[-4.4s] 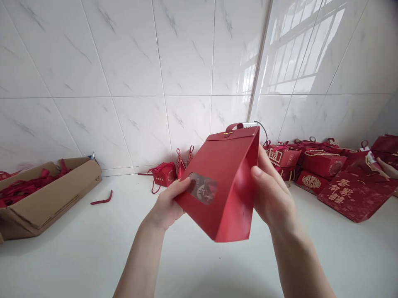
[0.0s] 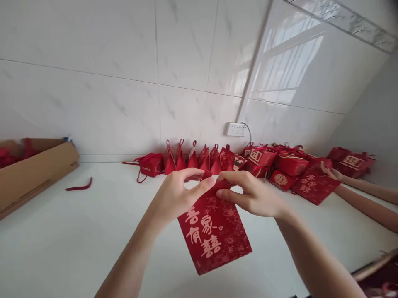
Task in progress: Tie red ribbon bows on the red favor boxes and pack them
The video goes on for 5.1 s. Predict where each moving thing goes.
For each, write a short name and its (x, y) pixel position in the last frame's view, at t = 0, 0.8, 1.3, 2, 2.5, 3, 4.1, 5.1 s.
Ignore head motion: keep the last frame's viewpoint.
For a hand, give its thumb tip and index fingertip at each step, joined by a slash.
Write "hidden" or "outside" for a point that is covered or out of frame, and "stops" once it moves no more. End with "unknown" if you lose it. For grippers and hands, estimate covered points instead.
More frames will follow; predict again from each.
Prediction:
red floral gift bag with Chinese characters: (213, 225) (200, 220) (202, 222) (208, 227) (213, 225) (224, 253) hidden hidden
left hand: (215, 179)/(206, 180) (198, 169)/(173, 194) (200, 171)/(183, 193) (202, 184)/(202, 178) (200, 186)/(203, 181) (198, 208)/(200, 204) unknown
right hand: (217, 190)/(222, 196) (205, 189)/(204, 186) (200, 187)/(202, 190) (209, 176)/(214, 185) (211, 180)/(215, 188) (210, 204)/(215, 213) unknown

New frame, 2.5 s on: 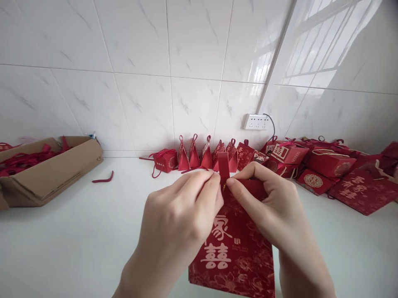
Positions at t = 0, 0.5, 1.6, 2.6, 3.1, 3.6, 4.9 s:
red floral gift bag with Chinese characters: (233, 238) outside hidden hidden hidden hidden hidden
left hand: (216, 187)/(220, 181) (214, 216)/(216, 210) unknown
right hand: (230, 181)/(234, 191) (230, 213)/(236, 223) unknown

